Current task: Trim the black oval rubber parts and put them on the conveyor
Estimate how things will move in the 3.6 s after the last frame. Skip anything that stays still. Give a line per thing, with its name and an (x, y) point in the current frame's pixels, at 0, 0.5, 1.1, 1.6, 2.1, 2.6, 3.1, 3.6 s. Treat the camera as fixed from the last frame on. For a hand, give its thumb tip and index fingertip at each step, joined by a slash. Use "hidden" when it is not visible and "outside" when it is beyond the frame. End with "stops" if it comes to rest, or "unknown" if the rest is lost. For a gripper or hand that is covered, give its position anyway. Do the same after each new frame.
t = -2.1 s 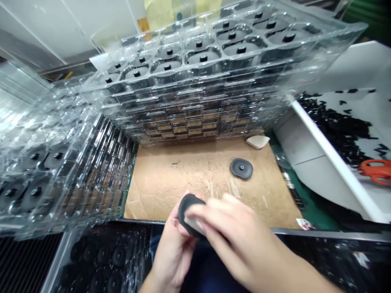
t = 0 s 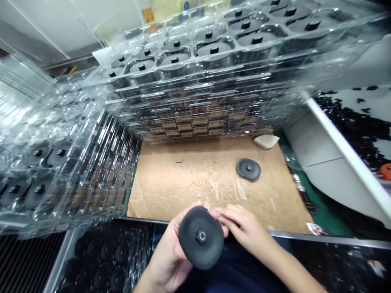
black oval rubber part: (201, 238) (210, 253) (201, 225) (193, 229) (212, 255) (214, 246) (204, 236) (198, 248)
cream wedge-shaped sponge: hidden hidden (253, 229) (187, 208) (221, 204) (245, 201) (213, 232) (239, 241)
left hand: (194, 250)/(201, 206) (213, 240)/(225, 229) (198, 254)/(188, 196) (198, 236)/(193, 203) (212, 235)/(218, 214) (216, 245)/(215, 212) (190, 241)/(195, 213) (179, 255)/(193, 223)
right hand: (225, 211)/(214, 209) (224, 240)/(203, 249) (258, 220)/(243, 206) (203, 222)/(184, 206) (222, 245)/(192, 251) (248, 204)/(235, 193) (229, 225)/(210, 221) (244, 247)/(234, 231)

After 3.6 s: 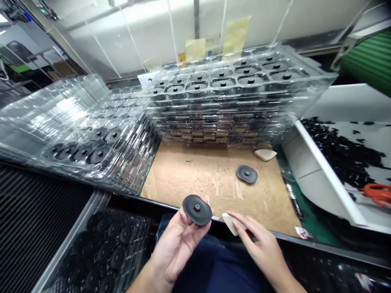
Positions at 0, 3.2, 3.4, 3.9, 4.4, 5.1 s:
black oval rubber part: (197, 209) (205, 209) (203, 208) (202, 186) (197, 189) (195, 184)
cream wedge-shaped sponge: (230, 223) (204, 174) (204, 171) (226, 190) (198, 167) (201, 177)
left hand: (184, 206)/(196, 196) (217, 200)/(221, 197) (217, 199)/(224, 200) (194, 186)/(205, 177) (203, 186)/(196, 175) (204, 191)/(194, 173)
right hand: (234, 227)/(227, 216) (212, 188)/(204, 202) (211, 185)/(203, 198) (235, 202)/(226, 199) (204, 181)/(195, 172) (203, 184)/(192, 178)

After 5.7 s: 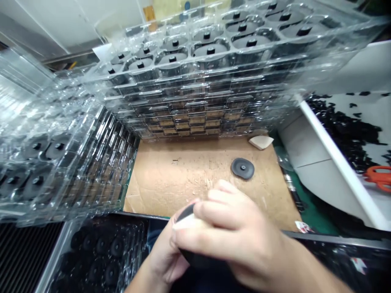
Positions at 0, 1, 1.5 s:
black oval rubber part: (194, 238) (181, 237) (190, 262)
cream wedge-shaped sponge: (186, 224) (200, 198) (193, 212)
left hand: (203, 228)/(204, 203) (163, 231)/(187, 214) (201, 278)/(153, 229)
right hand: (209, 218)/(187, 222) (209, 190)/(201, 189) (227, 239)/(221, 226)

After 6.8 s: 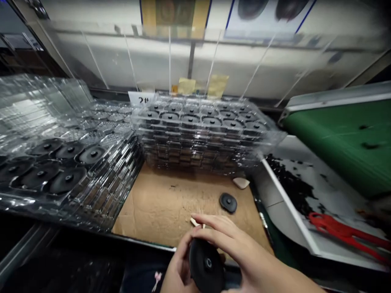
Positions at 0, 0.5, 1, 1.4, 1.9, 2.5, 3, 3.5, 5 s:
black oval rubber part: (206, 265) (173, 228) (173, 216) (173, 217) (173, 216) (175, 218) (184, 224) (186, 226) (192, 226)
cream wedge-shaped sponge: (196, 222) (196, 222) (196, 209) (179, 224) (180, 220) (181, 206) (189, 230) (193, 220) (201, 213)
left hand: (208, 268)/(196, 229) (165, 231)/(168, 217) (168, 215)/(166, 210) (173, 217)/(168, 211) (175, 217)/(168, 210) (176, 219)/(175, 210) (188, 224)/(184, 212) (185, 224)/(188, 214) (187, 230)/(185, 210)
right hand: (207, 292)/(189, 237) (198, 235)/(197, 215) (194, 207)/(192, 205) (183, 216)/(179, 221) (183, 215)/(178, 219) (187, 206)/(180, 204) (188, 220)/(179, 220) (208, 221)/(197, 218) (209, 226)/(201, 216)

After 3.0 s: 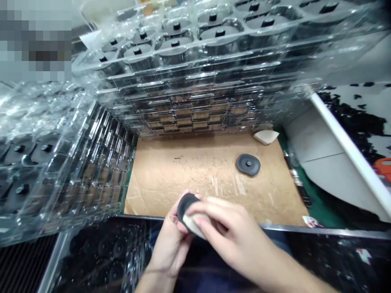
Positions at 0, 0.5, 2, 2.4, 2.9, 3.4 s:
black oval rubber part: (189, 212) (189, 223) (198, 224) (192, 212) (189, 221) (206, 237)
cream wedge-shaped sponge: (195, 225) (200, 215) (209, 204) (226, 244) (202, 246) (207, 208)
left hand: (194, 216)/(188, 195) (186, 228)/(192, 200) (189, 241)/(188, 197) (200, 227)/(182, 190) (196, 231)/(188, 199) (200, 254)/(206, 207)
right hand: (192, 214)/(179, 215) (221, 215)/(204, 213) (223, 222)/(209, 214) (225, 234)/(215, 224) (199, 235)/(180, 229) (235, 213)/(212, 209)

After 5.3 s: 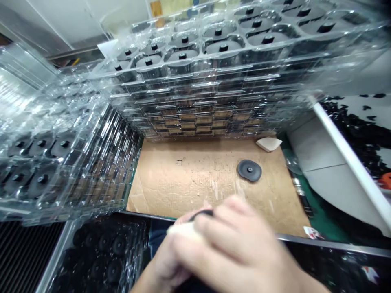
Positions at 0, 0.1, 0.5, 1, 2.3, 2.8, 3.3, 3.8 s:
black oval rubber part: hidden (199, 236) (188, 204) (190, 221) (197, 230) (199, 225) (200, 227) (192, 228)
cream wedge-shaped sponge: (185, 233) (196, 224) (218, 206) (181, 197) (198, 215) (197, 222) (195, 231) (211, 243)
right hand: (207, 237)/(185, 235) (208, 217)/(188, 217) (219, 205)/(213, 199) (196, 213)/(179, 204) (222, 221)/(193, 218) unknown

